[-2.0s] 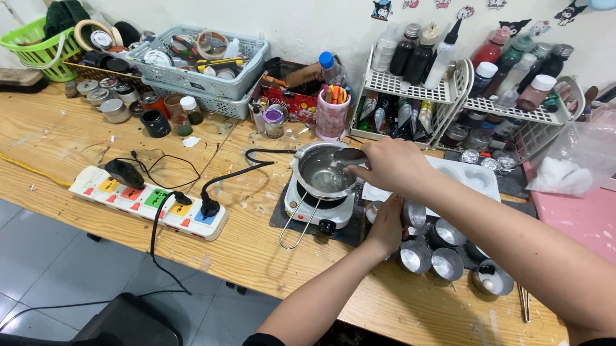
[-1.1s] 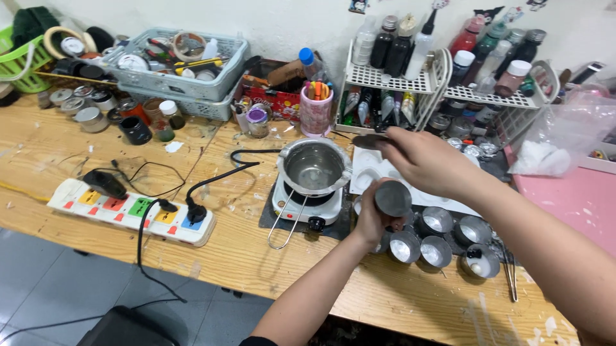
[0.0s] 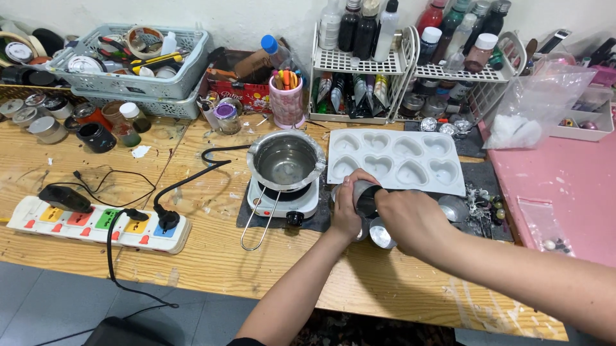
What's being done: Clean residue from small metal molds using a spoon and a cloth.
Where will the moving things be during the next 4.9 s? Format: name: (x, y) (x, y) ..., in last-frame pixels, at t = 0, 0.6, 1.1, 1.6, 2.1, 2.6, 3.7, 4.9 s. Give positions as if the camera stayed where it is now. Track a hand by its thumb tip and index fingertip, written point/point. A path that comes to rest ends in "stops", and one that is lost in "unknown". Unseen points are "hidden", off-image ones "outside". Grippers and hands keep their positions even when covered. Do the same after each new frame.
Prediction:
metal spoon: (370, 198) (375, 204) (358, 162) (301, 140) (303, 134) (375, 150) (371, 192) (385, 205)
small round metal mold: (365, 197) (371, 201) (368, 192) (374, 193) (374, 192) (385, 194) (365, 192) (379, 207)
left hand: (346, 178)/(374, 187) (358, 177)/(379, 192) (352, 176)/(368, 185) (356, 173)/(369, 189) (358, 170)/(375, 186) (370, 173)/(386, 183) (342, 181)/(368, 179) (372, 186)/(380, 207)
right hand: (399, 222)/(393, 209) (389, 214)/(396, 215) (358, 161)/(376, 186) (292, 158)/(331, 145) (295, 150)/(334, 141) (368, 168)/(388, 160) (398, 210)/(395, 205) (411, 211)/(414, 211)

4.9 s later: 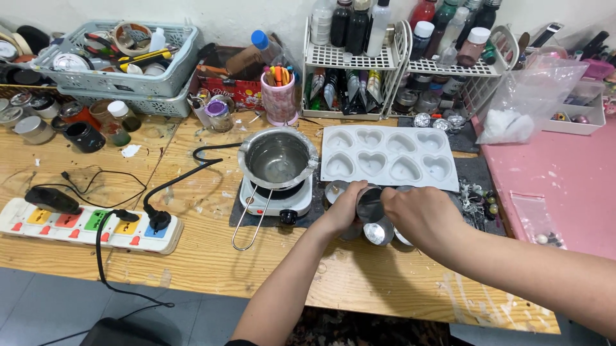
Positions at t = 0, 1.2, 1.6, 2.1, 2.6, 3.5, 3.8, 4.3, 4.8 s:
metal spoon: (376, 202) (386, 187) (350, 156) (304, 138) (307, 138) (361, 278) (344, 210) (311, 136) (408, 183)
small round metal mold: (371, 204) (359, 191) (368, 193) (367, 192) (369, 193) (353, 184) (346, 188) (350, 184) (370, 186)
left hand: (363, 182)/(372, 203) (342, 170)/(366, 182) (347, 173)/(370, 182) (350, 173)/(365, 185) (349, 171)/(369, 180) (336, 168)/(353, 189) (337, 176)/(352, 178) (333, 167)/(357, 188) (347, 181)/(367, 170)
right hand: (402, 207)/(406, 208) (387, 189)/(402, 215) (351, 154)/(368, 176) (287, 161)/(334, 150) (295, 158)/(333, 146) (375, 268)/(356, 263) (352, 217)/(337, 195) (319, 144)/(321, 131) (424, 196)/(421, 185)

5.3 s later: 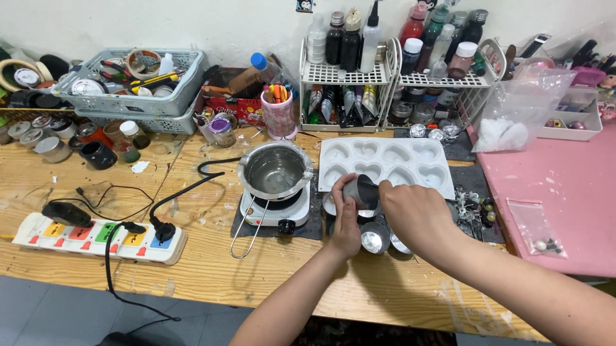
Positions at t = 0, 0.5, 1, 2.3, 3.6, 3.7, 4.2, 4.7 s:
metal spoon: (370, 191) (360, 190) (360, 195) (360, 201) (361, 217) (365, 220) (376, 214) (377, 217)
small round metal mold: (359, 193) (351, 192) (354, 196) (357, 200) (360, 217) (364, 220) (371, 216) (370, 210)
left hand: (348, 199)/(354, 176) (331, 188)/(350, 178) (331, 183)/(352, 181) (343, 182)/(362, 183) (356, 192)/(373, 208) (359, 195)/(376, 211) (360, 197)/(375, 206) (354, 194)/(366, 202)
right hand: (394, 202)/(396, 197) (382, 198)/(381, 197) (384, 200)/(382, 197) (388, 203)/(388, 203) (387, 213)/(390, 211) (391, 217)/(394, 214) (382, 221)/(394, 226) (376, 223)/(385, 241)

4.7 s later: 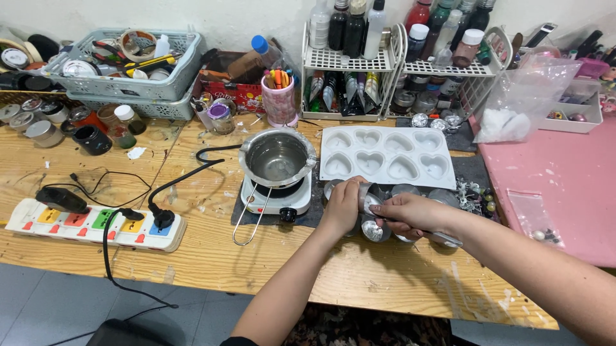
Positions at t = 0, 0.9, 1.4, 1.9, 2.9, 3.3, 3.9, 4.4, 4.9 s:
metal spoon: (375, 205) (325, 144) (288, 147) (341, 124) (460, 172) (441, 192) (407, 196) (406, 197) (416, 186)
small round metal mold: (369, 197) (361, 196) (362, 198) (358, 201) (435, 192) (435, 218) (409, 221) stops
small round metal mold: (332, 189) (332, 189) (332, 189) (332, 189) (332, 189) (332, 189) (332, 189) (330, 188) (386, 186)
left hand: (353, 181)/(365, 189) (343, 181)/(362, 189) (350, 178)/(362, 199) (347, 182)/(371, 192) (357, 178)/(361, 171) (383, 217)/(383, 210) (370, 202)/(372, 194) (349, 195)/(346, 186) (386, 210)/(391, 202)
right hand: (375, 210)/(383, 228) (330, 151)/(337, 168) (290, 159)/(310, 144) (337, 143)/(360, 143) (444, 181)/(445, 176) (441, 206)/(431, 196) (412, 211)/(410, 205) (409, 210)/(409, 205) (410, 191)/(406, 197)

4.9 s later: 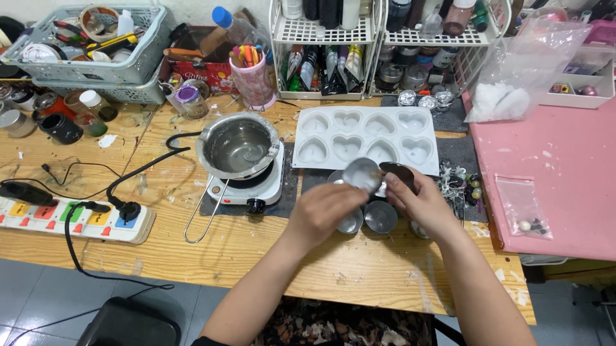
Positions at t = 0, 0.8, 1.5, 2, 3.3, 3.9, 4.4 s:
metal spoon: (398, 175) (396, 175) (390, 181) (396, 177) (411, 166) (334, 110) (278, 100)
small round metal mold: (362, 176) (367, 175) (360, 187) (366, 187) (376, 173) (314, 110) (267, 102)
left hand: (358, 203)/(363, 196) (377, 178)/(360, 165) (364, 195)/(356, 175) (363, 188)/(360, 169) (370, 175)/(363, 167) (353, 153)/(362, 155) (363, 153)/(371, 153)
right hand: (389, 181)/(387, 187) (387, 183)/(383, 169) (384, 189)/(379, 174) (385, 184)/(381, 173) (386, 182)/(388, 179) (320, 132)/(329, 107) (273, 119)/(279, 96)

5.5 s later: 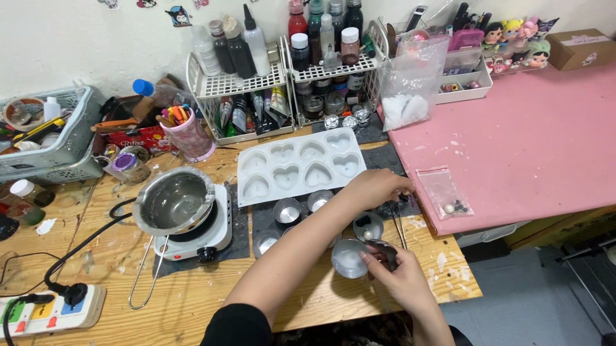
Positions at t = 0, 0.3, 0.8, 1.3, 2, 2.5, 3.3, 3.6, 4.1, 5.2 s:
metal spoon: (383, 252) (406, 237) (370, 198) (399, 168) (322, 194) (331, 194) (328, 207) (328, 209) (328, 205) (256, 162)
small round metal mold: (350, 258) (374, 236) (345, 212) (315, 195) (318, 194) (320, 197) (321, 208) (323, 210) (320, 205) (322, 201)
left hand: (399, 196)/(412, 187) (401, 185)/(407, 176) (337, 187)/(357, 203) (298, 184)/(319, 183) (300, 185)/(319, 180) (300, 185)/(322, 178) (305, 188)/(326, 195) (313, 189)/(328, 202) (305, 190)/(321, 196) (300, 184)/(317, 194)
right hand: (366, 259)/(363, 252) (389, 240)/(386, 252) (365, 205)/(360, 199) (397, 171)/(389, 171) (342, 214)/(335, 196) (357, 201)/(354, 190) (350, 220)/(347, 212) (347, 221)/(344, 215) (342, 224)/(340, 219) (256, 166)/(277, 169)

